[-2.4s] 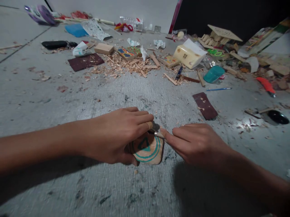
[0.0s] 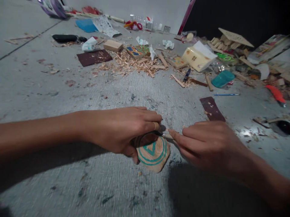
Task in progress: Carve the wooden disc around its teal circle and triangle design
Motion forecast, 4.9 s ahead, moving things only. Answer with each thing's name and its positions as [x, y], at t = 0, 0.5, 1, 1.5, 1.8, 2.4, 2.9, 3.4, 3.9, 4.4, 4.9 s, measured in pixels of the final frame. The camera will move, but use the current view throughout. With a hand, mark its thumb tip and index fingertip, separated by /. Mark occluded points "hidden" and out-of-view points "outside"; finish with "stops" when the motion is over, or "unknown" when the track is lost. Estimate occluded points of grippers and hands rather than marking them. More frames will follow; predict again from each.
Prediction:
wooden disc with teal design: [152, 151] [152, 151] [151, 150] [151, 150] [151, 150] [150, 150] [151, 126] [150, 103] [158, 164] [155, 160] [158, 160]
wooden-handled carving chisel: [169, 137] [169, 135] [173, 137] [170, 132] [169, 133] [175, 137] [201, 125] [203, 120] [220, 115] [200, 146] [190, 164]
left hand: [142, 160]/[155, 138] [137, 157]/[154, 138] [137, 153]/[157, 133] [136, 154]/[157, 137] [137, 153]/[159, 136] [135, 148]/[159, 135] [143, 133]/[162, 116] [130, 102]/[155, 109] [147, 189]/[171, 138] [149, 185]/[172, 143] [159, 199]/[165, 150]
right hand: [177, 139]/[173, 139] [176, 137]/[178, 145] [179, 138]/[174, 137] [177, 134]/[177, 138] [179, 133]/[173, 135] [183, 136]/[178, 137] [204, 128]/[195, 122] [207, 124]/[200, 119] [225, 124]/[219, 108] [209, 145]/[200, 146] [199, 168]/[194, 163]

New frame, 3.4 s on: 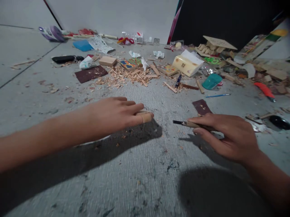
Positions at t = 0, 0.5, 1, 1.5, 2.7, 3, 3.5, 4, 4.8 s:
wooden disc with teal design: [143, 113] [155, 171] [151, 168] [156, 168] stops
wooden-handled carving chisel: [192, 125] [204, 119] [191, 150] [184, 168] [178, 172] [179, 173] [184, 175] [186, 169] hidden
left hand: [124, 114]/[148, 118] [145, 198]/[166, 145] [148, 194]/[167, 149] [158, 208]/[161, 157] [154, 192]/[163, 157] [154, 194]/[163, 157] [155, 198]/[159, 156] [152, 194]/[162, 154] [154, 193]/[162, 155]
right hand: [196, 128]/[189, 125] [211, 127]/[201, 114] [198, 148]/[190, 151] [192, 172]/[188, 167] [202, 183]/[199, 198] [197, 176]/[199, 195] [183, 179]/[180, 173] [195, 174]/[189, 171] unknown

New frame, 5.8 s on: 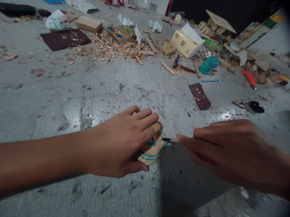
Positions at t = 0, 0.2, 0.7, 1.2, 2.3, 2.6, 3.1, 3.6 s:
wooden-handled carving chisel: [177, 141] [176, 141] [176, 141] [173, 139] [173, 138] [173, 136] [179, 140] [175, 139]
right hand: [188, 137]/[184, 144] [189, 141]/[184, 143] [192, 144]/[181, 141] [178, 138]/[190, 147] [194, 144]/[186, 148] [179, 136]/[190, 142] [189, 142]/[180, 139] [191, 138]/[195, 148]

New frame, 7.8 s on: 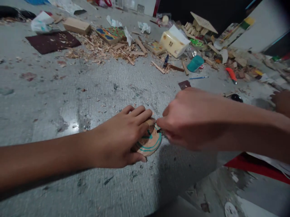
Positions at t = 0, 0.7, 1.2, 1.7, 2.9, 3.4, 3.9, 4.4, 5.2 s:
wooden disc with teal design: [148, 138] [148, 140] [140, 105] hidden [149, 123] [148, 123] [149, 123] [151, 127] [150, 127]
wooden-handled carving chisel: hidden [169, 131] [186, 94] [183, 101] [165, 118] [160, 119] [166, 117] [164, 120] [167, 118]
left hand: [151, 156]/[152, 132] [150, 159]/[156, 129] [125, 103]/[147, 101] [135, 108]/[142, 91] [151, 142]/[151, 112] [155, 146]/[147, 114] [136, 133]/[157, 111] [148, 136]/[155, 115] [148, 136]/[151, 115]

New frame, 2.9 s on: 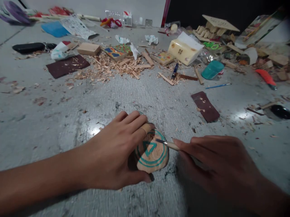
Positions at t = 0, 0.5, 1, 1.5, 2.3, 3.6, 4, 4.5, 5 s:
wooden disc with teal design: [152, 151] [151, 152] [151, 154] [154, 158] [153, 158] [157, 168] [155, 163] [156, 162] [157, 167]
wooden-handled carving chisel: [174, 146] [167, 146] [175, 145] [172, 148] [176, 147] [175, 152] [175, 151] [173, 151] [173, 152]
left hand: [154, 181]/[155, 136] [159, 191]/[150, 138] [135, 167]/[161, 137] [150, 172]/[159, 141] [150, 171]/[155, 141] [154, 178]/[152, 155] [159, 185]/[153, 147] [155, 176]/[156, 152] [156, 181]/[160, 150]
right hand: [185, 151]/[175, 146] [175, 153]/[166, 150] [184, 149]/[175, 146] [181, 150]/[178, 153] [185, 147]/[179, 148] [185, 152]/[178, 152] [186, 154]/[177, 152] [180, 154]/[179, 157] [183, 154]/[175, 152]

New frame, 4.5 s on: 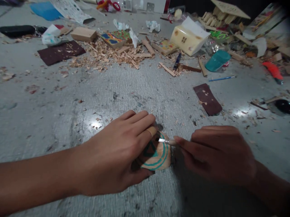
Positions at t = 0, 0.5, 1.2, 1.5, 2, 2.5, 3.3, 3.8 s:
wooden disc with teal design: [154, 153] [155, 158] [156, 157] [156, 161] [156, 164] [152, 130] [155, 145] [156, 149]
wooden-handled carving chisel: [173, 142] [172, 143] [174, 145] [168, 145] [167, 148] [232, 109] [185, 137] [181, 139]
left hand: [153, 166]/[155, 144] [154, 171]/[159, 141] [154, 167]/[156, 147] [155, 174]/[159, 149] [153, 178]/[161, 147] [148, 154]/[161, 100] [153, 169]/[161, 129] [154, 137]/[153, 140]
right hand: [179, 145]/[179, 148] [182, 145]/[174, 143] [184, 148]/[188, 155] [174, 154]/[173, 156] [180, 152]/[173, 151] [232, 108]/[227, 105] [190, 139]/[187, 138] [186, 140]/[182, 139]

